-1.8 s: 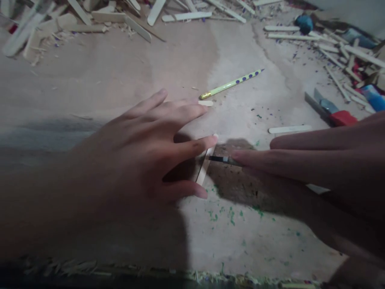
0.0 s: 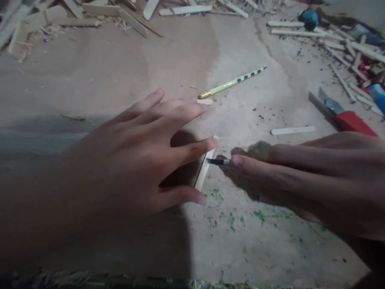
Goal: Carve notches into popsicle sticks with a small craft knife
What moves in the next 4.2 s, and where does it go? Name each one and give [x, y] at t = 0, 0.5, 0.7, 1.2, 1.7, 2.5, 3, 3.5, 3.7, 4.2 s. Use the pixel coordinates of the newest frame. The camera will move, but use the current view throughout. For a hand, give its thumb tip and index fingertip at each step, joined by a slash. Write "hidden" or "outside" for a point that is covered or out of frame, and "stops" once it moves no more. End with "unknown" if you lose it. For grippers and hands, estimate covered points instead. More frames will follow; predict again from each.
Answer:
left hand: [197, 181]/[209, 145] [201, 185]/[208, 144] [204, 190]/[210, 144] [199, 191]/[209, 142] [203, 196]/[209, 142] [199, 190]/[210, 141] [202, 192]/[210, 141] [199, 192]/[213, 141] stops
right hand: [263, 183]/[225, 161] [244, 169]/[224, 165] [244, 171]/[224, 167] [248, 167]/[227, 161] [250, 166]/[230, 157] [245, 168]/[228, 157] [247, 167]/[229, 157] [243, 168]/[225, 157] [241, 168]/[223, 160] [246, 171]/[229, 162]

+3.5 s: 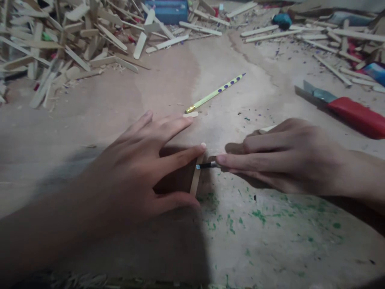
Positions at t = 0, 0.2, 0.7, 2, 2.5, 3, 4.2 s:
left hand: [195, 197]/[204, 148] [194, 200]/[203, 148] [194, 198]/[201, 147] [197, 199]/[201, 149] [197, 197]/[201, 145] [199, 200]/[200, 145] [202, 205]/[201, 151]

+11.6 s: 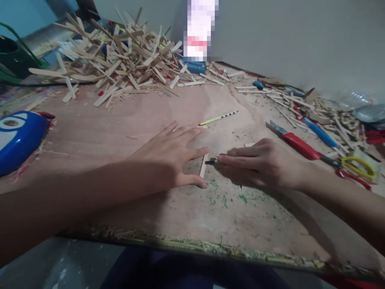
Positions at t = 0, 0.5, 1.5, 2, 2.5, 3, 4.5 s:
right hand: [231, 172]/[213, 162] [226, 168]/[211, 165] stops

